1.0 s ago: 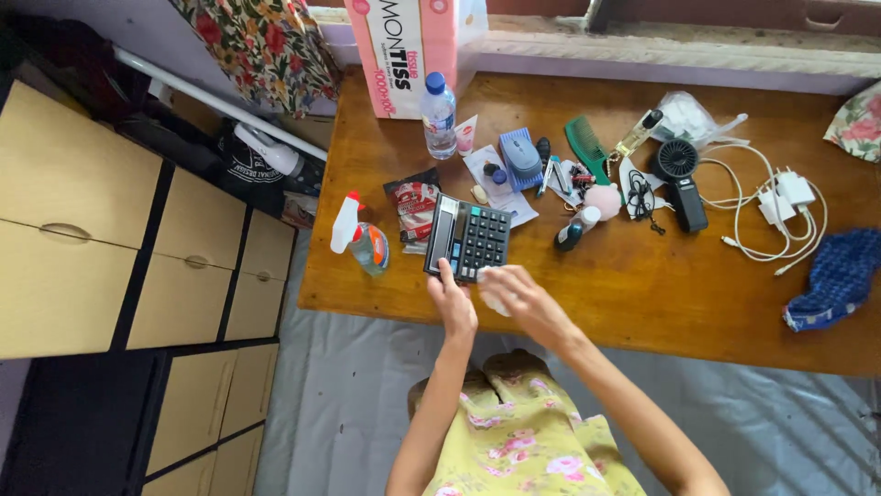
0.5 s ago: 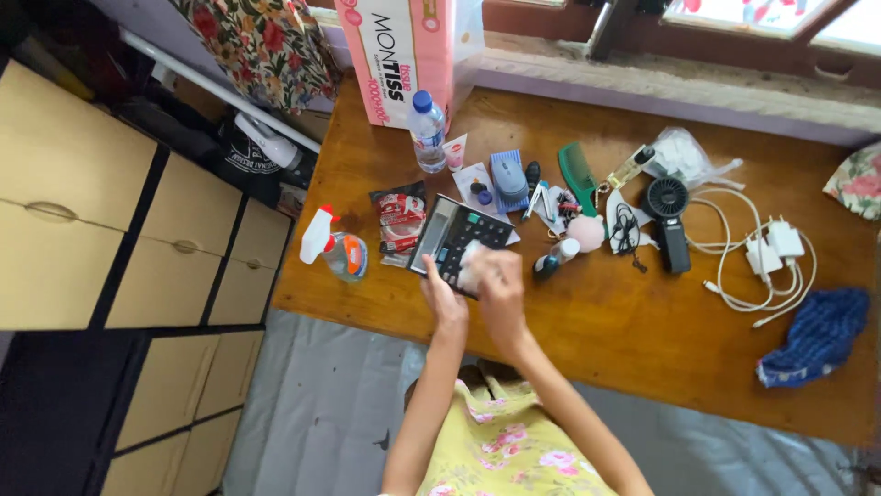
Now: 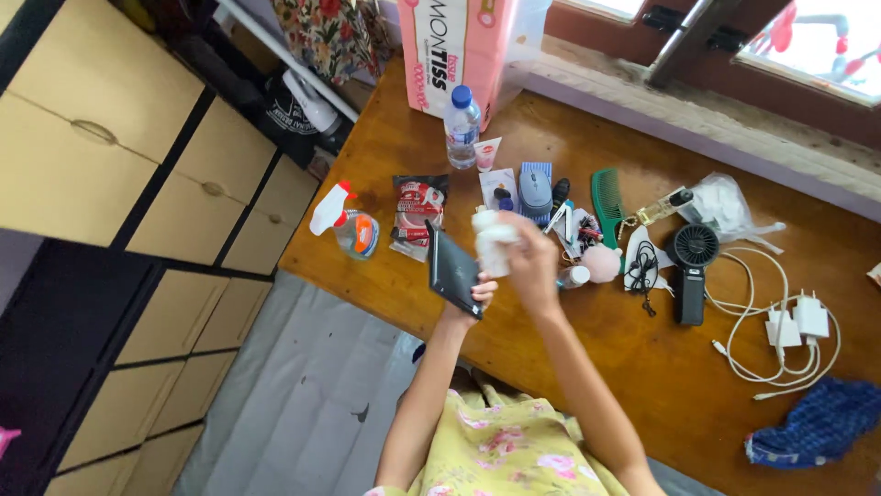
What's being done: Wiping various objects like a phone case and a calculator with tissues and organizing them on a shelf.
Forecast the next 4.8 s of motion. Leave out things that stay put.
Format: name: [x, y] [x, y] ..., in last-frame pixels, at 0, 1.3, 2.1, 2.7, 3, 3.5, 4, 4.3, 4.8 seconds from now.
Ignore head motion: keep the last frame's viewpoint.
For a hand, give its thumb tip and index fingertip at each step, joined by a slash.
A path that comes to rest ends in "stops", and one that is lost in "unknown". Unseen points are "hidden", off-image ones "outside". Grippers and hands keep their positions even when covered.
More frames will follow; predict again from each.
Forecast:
black calculator: [453, 271] [377, 377] outside outside outside outside outside outside outside
crumpled white tissue: [491, 242] [483, 293] stops
left hand: [461, 264]/[467, 246] [356, 340]/[366, 331] outside outside outside outside outside outside outside
right hand: [507, 242]/[499, 216] [423, 304]/[411, 314] outside outside outside outside outside outside outside

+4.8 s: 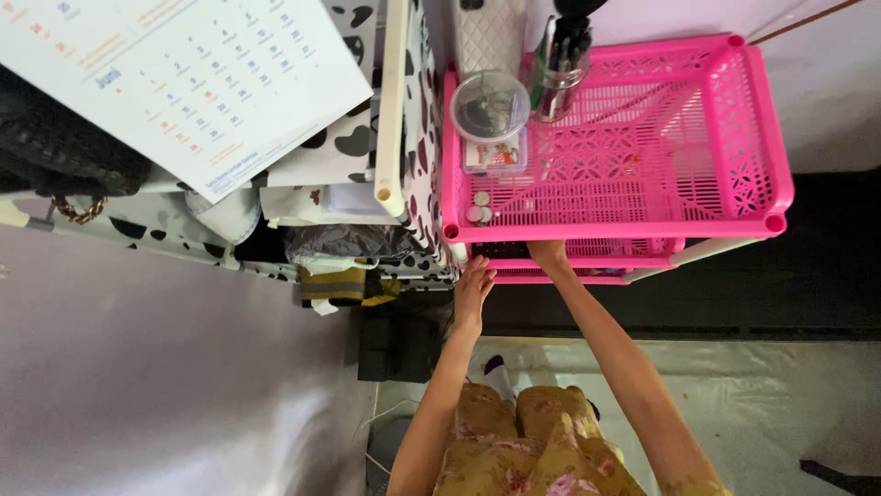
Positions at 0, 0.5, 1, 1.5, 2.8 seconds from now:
left hand: [479, 267]/[482, 257] [585, 309]/[595, 308] outside outside outside
right hand: [529, 223]/[531, 224] [641, 339]/[639, 328] outside outside outside

